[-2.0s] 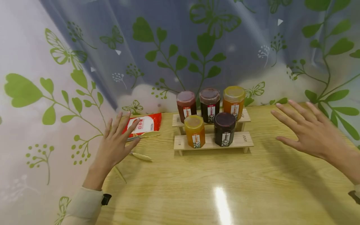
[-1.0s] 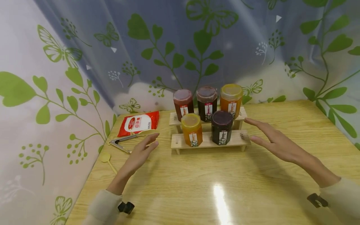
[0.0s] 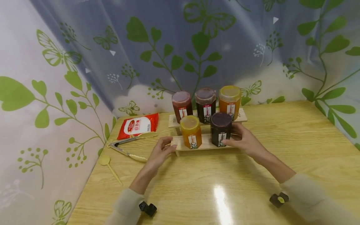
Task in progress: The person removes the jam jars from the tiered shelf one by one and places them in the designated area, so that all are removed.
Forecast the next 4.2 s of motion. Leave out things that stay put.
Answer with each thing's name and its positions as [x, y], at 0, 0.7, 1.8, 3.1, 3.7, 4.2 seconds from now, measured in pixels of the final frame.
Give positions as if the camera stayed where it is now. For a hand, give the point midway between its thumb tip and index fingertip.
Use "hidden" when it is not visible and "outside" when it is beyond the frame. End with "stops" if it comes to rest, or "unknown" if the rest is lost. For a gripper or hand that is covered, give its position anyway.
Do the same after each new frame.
dark purple jam jar: [220, 130] [221, 130] [231, 132] [285, 118] [296, 118] [299, 118]
right hand: [223, 130] [217, 128] [228, 132] [278, 118] [292, 117] [293, 117]

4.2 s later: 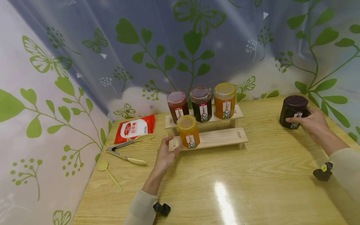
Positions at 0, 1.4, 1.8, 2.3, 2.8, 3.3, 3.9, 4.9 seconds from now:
right hand: [288, 110] [298, 90] [286, 97] [264, 111] [245, 122] [226, 128] [205, 131] [188, 134]

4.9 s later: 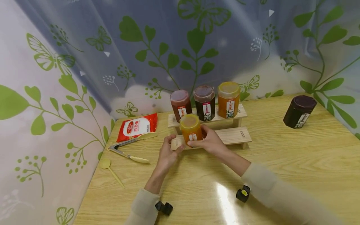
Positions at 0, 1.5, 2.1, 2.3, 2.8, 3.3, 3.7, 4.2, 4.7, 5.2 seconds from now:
yellow jam jar: [191, 130] [212, 135] [238, 129] [252, 127] [267, 120] [274, 120] [275, 120] [275, 116] [276, 115] [278, 113]
right hand: [191, 133] [208, 135] [233, 130] [244, 127] [258, 120] [265, 119] [266, 119] [267, 116] [267, 115] [269, 100]

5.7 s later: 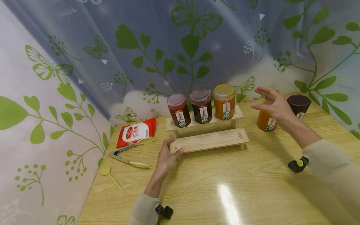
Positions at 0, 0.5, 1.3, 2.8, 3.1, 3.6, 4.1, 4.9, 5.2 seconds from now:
orange jam jar with pale lid: [224, 102] [224, 102] [225, 102] [240, 107] [247, 109] [265, 111] [286, 116] [309, 128] [310, 129]
right hand: [250, 96] [230, 101] [220, 102] [233, 108] [240, 109] [256, 113] [277, 117] [297, 126] [300, 125]

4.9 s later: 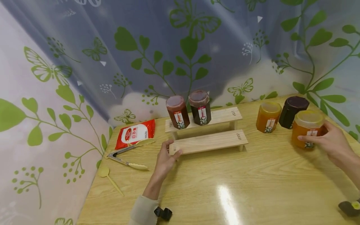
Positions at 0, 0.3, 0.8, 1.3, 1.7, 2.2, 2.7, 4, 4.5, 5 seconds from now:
right hand: [295, 127] [298, 126] [298, 126] [302, 129] [302, 122] [311, 108] [289, 101] [222, 106] [208, 108] [200, 108]

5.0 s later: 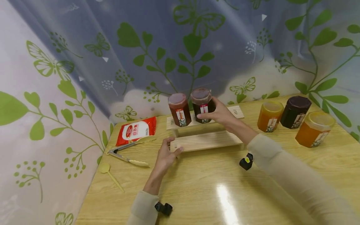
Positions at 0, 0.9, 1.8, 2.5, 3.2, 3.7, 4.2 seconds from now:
dark jam jar with clear lid and pink label: [202, 106] [212, 109] [234, 111] [251, 118] [272, 129] [277, 132] [280, 134]
right hand: [202, 106] [209, 110] [230, 112] [245, 117] [269, 126] [274, 129] [277, 129]

